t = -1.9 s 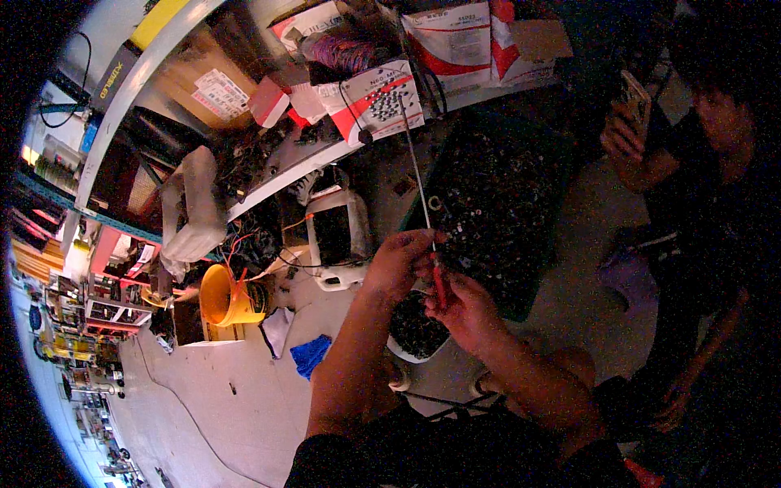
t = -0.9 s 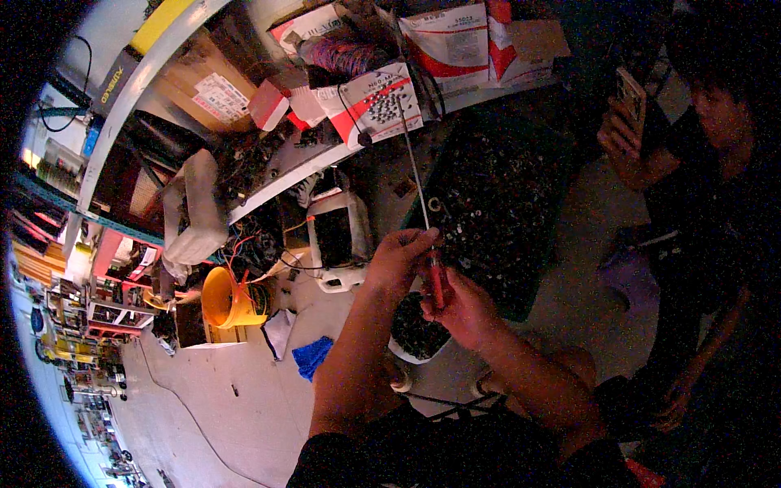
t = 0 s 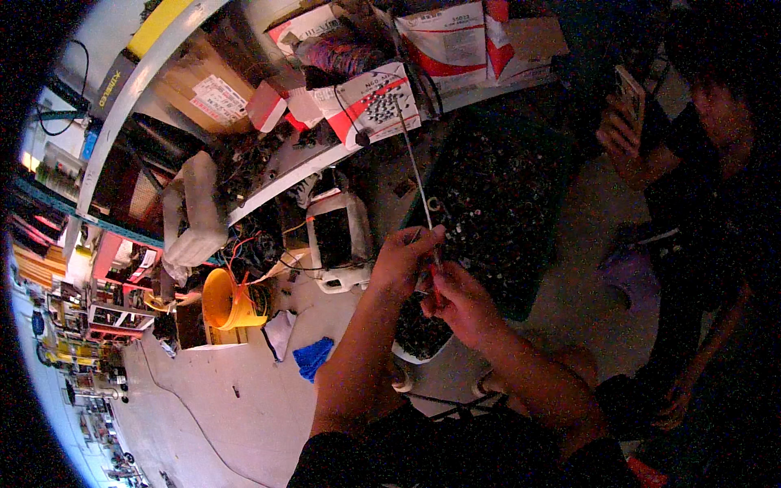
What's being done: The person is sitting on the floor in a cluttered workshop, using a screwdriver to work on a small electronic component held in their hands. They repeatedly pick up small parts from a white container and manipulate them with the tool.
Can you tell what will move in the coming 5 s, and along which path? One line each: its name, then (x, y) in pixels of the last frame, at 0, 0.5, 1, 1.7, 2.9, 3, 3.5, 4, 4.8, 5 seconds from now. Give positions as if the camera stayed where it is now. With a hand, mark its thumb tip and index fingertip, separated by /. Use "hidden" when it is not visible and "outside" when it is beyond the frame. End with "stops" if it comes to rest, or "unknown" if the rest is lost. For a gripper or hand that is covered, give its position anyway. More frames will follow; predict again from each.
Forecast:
long red-handled screwdriver: (423, 201) (421, 206) (432, 223) (433, 245) (432, 242) (434, 233) (455, 221) (457, 218) (446, 209) (446, 204)
handful of small metal screws: hidden (382, 226) (333, 225) (319, 221) hidden hidden hidden hidden hidden hidden
left hand: (438, 228)/(436, 245) (371, 211)/(389, 214) (318, 203)/(333, 194) (296, 203)/(315, 196) (337, 163)/(348, 162) (359, 146)/(372, 148) (407, 119)/(410, 121) (414, 108)/(421, 116) (463, 251)/(472, 254) (467, 246)/(472, 254)
right hand: (443, 272)/(430, 268) (463, 272)/(461, 278) (512, 274)/(514, 265) (517, 279)/(522, 282) (483, 299)/(490, 300) (479, 301)/(486, 303) (477, 282)/(479, 288) (478, 274)/(479, 281) (479, 267)/(468, 280) (480, 265)/(478, 275)

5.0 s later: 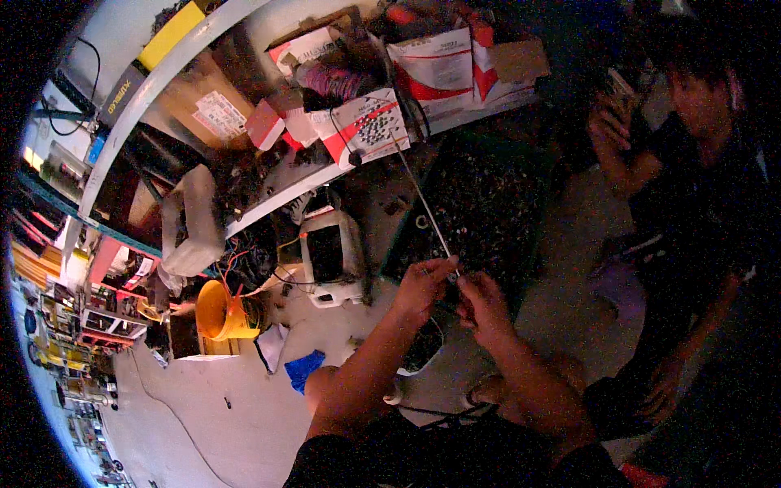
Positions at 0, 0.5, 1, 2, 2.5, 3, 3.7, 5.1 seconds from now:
left hand: (452, 260)/(457, 268) (443, 265)/(448, 274) (447, 266)/(449, 276) (448, 264)/(452, 273) (445, 259)/(440, 271) (443, 261)/(451, 266) stops
right hand: (465, 278)/(462, 287) (461, 281)/(451, 285) (446, 287)/(450, 284) (458, 280)/(448, 285) (450, 286)/(447, 288) (462, 279)/(449, 288) stops

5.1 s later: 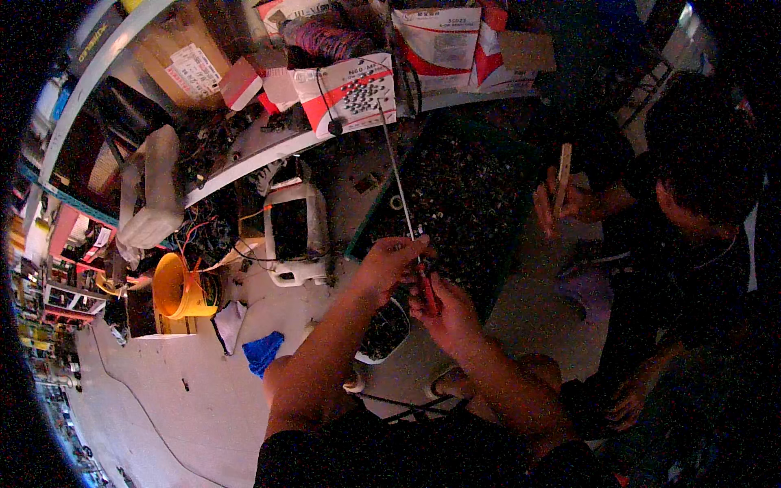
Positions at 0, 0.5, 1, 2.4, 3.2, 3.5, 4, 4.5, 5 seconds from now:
handful of small metal screws: hidden hidden (409, 260) (413, 260) hidden hidden hidden (385, 233) (370, 233)
left hand: (427, 242)/(428, 255) (424, 242)/(423, 253) (419, 241)/(432, 243) (430, 238)/(432, 250) (430, 225)/(432, 235) (430, 221)/(431, 233) (426, 218)/(430, 231) (380, 209)/(399, 216) (362, 221)/(375, 211)
right hand: (437, 274)/(424, 274) (441, 269)/(429, 269) (448, 267)/(433, 267) (439, 270)/(430, 270) (446, 261)/(431, 266) (444, 262)/(429, 267) (441, 260)/(428, 264) (438, 256)/(424, 256) (438, 255)/(419, 257)

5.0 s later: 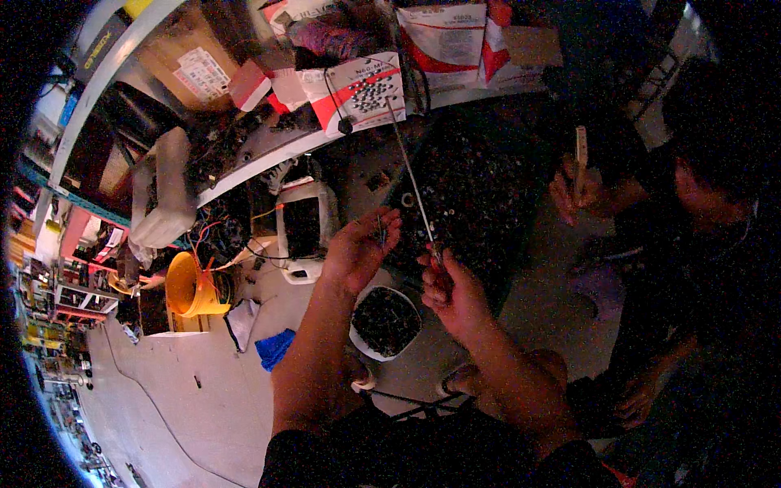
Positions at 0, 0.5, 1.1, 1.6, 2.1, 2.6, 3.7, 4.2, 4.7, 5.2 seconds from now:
long red-handled screwdriver: (419, 203) (408, 227) (406, 257) (410, 255) (395, 257) (437, 224) (439, 224) (430, 215) stops
handful of small metal screws: (381, 231) (335, 214) (301, 215) (302, 214) hidden hidden hidden hidden hidden hidden
left hand: (373, 219)/(386, 209) (325, 200)/(333, 201) (286, 196)/(294, 195) (282, 197)/(289, 194) (283, 187)/(293, 184) (369, 127)/(382, 129) (393, 113)/(398, 114) (421, 207)/(436, 220) (438, 232)/(442, 242) (441, 235)/(446, 244)
right hand: (448, 253)/(430, 254) (477, 281)/(471, 285) (492, 288)/(492, 293) (494, 290)/(494, 294) (463, 311)/(469, 303) (468, 285)/(471, 283) (457, 272)/(459, 277) (453, 272)/(449, 279) (453, 272)/(444, 277) (448, 273)/(450, 272)

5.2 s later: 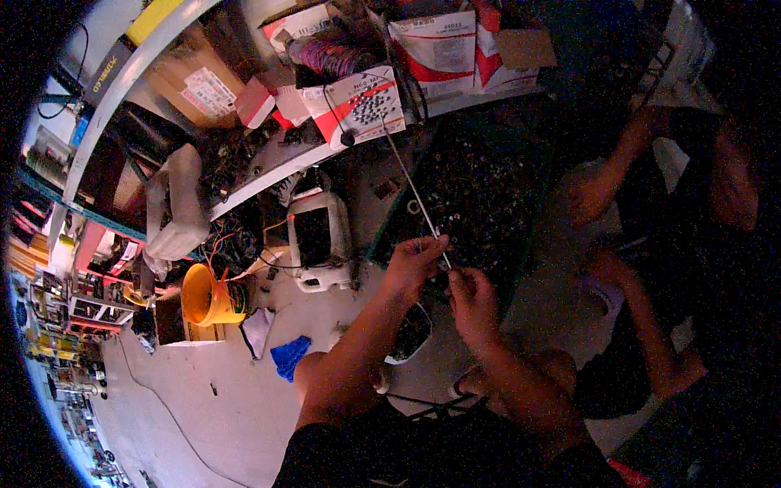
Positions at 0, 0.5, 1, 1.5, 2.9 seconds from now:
left hand: (444, 239)/(449, 247) (437, 238)/(446, 252) (434, 242)/(442, 252) (436, 237)/(443, 241) (437, 225)/(442, 233)
right hand: (452, 275)/(455, 274) (450, 275)/(441, 282) stops

